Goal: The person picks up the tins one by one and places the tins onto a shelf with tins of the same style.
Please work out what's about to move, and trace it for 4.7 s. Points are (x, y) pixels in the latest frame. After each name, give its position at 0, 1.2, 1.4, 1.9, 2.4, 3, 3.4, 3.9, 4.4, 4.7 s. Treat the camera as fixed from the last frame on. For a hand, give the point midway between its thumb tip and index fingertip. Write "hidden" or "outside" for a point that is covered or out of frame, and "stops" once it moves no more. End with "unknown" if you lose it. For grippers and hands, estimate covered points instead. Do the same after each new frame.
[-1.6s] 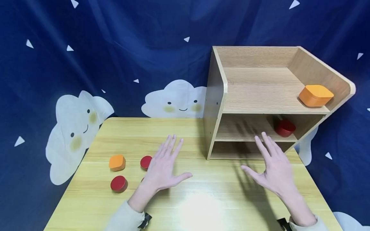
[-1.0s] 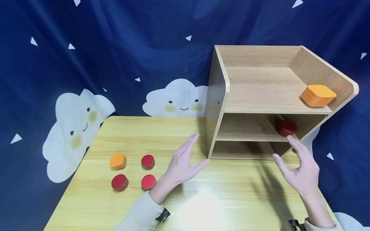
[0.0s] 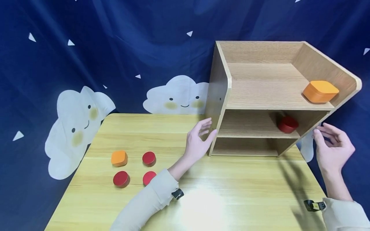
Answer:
wooden shelf unit: (270, 98) (270, 99) (270, 99) (270, 99) (265, 100) (254, 100) (249, 100) (240, 100) (231, 100) (225, 100)
left hand: (213, 125) (219, 122) (218, 122) (219, 122) (214, 123) (203, 123) (196, 124) (188, 123) (179, 124) (174, 124)
right hand: (320, 128) (318, 123) (317, 123) (317, 123) (313, 124) (301, 126) (295, 127) (287, 127) (278, 127) (272, 125)

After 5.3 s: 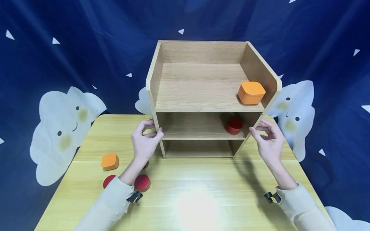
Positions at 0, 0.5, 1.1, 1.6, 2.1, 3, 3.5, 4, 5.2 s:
wooden shelf unit: (209, 100) (202, 100) (197, 99) stops
left hand: (156, 126) (151, 126) (146, 125) (146, 125) (147, 129) (144, 159) (147, 176) (145, 183) (144, 184)
right hand: (255, 125) (249, 124) (244, 124) stops

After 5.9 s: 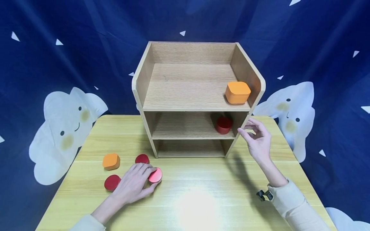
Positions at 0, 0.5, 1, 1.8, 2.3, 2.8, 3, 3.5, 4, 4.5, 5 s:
round red tin: (154, 175) (166, 170) (176, 164) (192, 151) (201, 141) (206, 136) (206, 133) (207, 130) (208, 127) stops
left hand: (155, 177) (165, 172) (176, 165) (192, 152) (201, 142) (206, 137) (206, 134) (208, 131) (208, 127) (208, 129) (198, 145)

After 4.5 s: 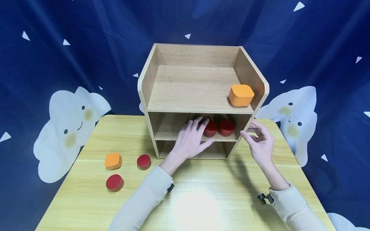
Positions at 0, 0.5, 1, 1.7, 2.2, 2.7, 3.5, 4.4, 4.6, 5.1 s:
round red tin: (144, 162) (144, 162) (144, 162) (144, 162) (144, 162) (145, 162) (145, 162) (153, 163) (157, 161) (165, 158)
left hand: (211, 130) (201, 146) (188, 160) (154, 166) (143, 163) (143, 164) (143, 164) (152, 165) (156, 164) (163, 161)

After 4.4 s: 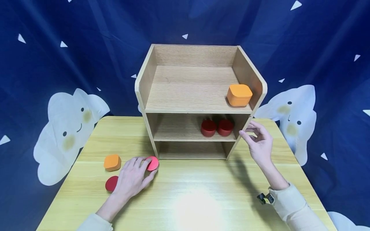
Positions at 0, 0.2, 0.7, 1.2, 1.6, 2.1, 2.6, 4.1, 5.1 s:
round red tin: (152, 164) (156, 162) (163, 159) (175, 155) (183, 148) (187, 140) (190, 134) (191, 128) (191, 128)
left hand: (151, 166) (155, 165) (162, 162) (173, 157) (182, 151) (187, 142) (190, 135) (193, 128) (184, 139)

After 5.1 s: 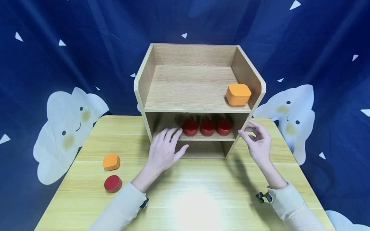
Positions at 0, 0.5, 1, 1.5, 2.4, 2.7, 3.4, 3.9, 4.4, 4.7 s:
left hand: (183, 138) (177, 146) (168, 157) (150, 163) (122, 183) (115, 185) (110, 188) (110, 189) (109, 189) (113, 184)

